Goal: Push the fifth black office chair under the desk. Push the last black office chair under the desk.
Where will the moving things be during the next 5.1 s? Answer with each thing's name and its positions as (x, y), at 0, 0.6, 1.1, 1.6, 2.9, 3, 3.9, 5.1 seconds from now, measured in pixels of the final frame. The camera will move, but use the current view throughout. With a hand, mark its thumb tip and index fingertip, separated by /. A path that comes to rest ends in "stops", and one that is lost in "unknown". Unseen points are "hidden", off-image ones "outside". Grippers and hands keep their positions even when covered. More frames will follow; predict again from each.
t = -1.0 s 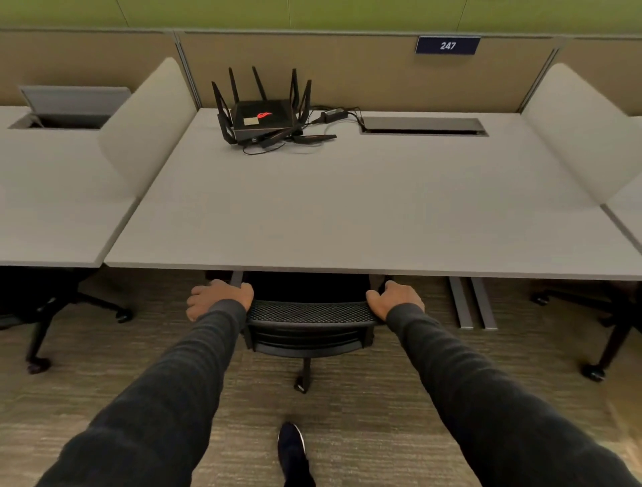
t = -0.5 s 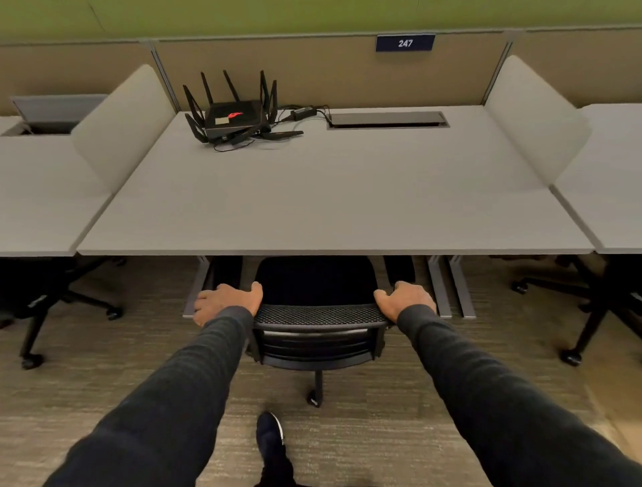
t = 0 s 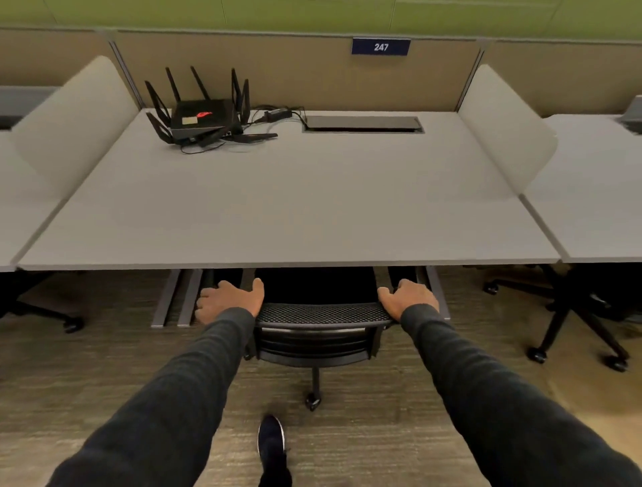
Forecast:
black mesh-back office chair: (317, 329) (320, 291) (318, 294) (334, 305) stops
black mesh-back office chair: (14, 296) (14, 296) (14, 296) (14, 296) (14, 296) (14, 296) (14, 296) outside
left hand: (258, 281)/(221, 295) (271, 252)/(243, 259) (271, 259)/(246, 260) (249, 348)/(230, 309) outside outside outside outside
right hand: (383, 288)/(400, 294) (389, 249)/(412, 252) (381, 259)/(419, 253) (307, 344)/(338, 308) outside outside outside outside

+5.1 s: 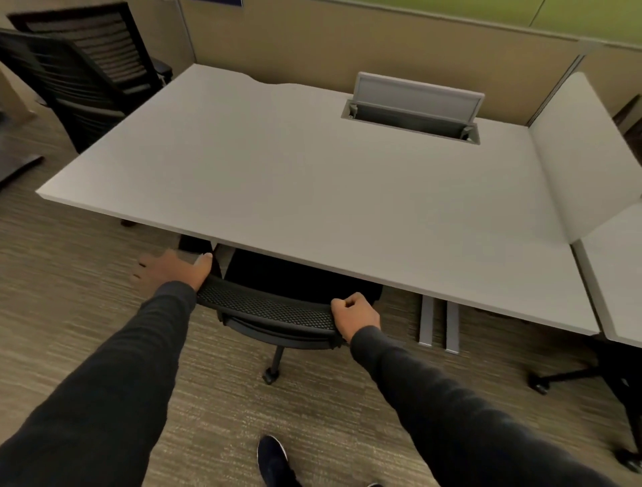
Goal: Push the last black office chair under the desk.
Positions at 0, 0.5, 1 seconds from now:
black mesh-back office chair: (281, 311) (308, 306) (319, 302)
left hand: (213, 256)/(175, 273) (254, 245)/(214, 248) (276, 238)/(242, 232)
right hand: (338, 301)/(340, 308) (377, 284)/(383, 292) (404, 270)/(413, 281)

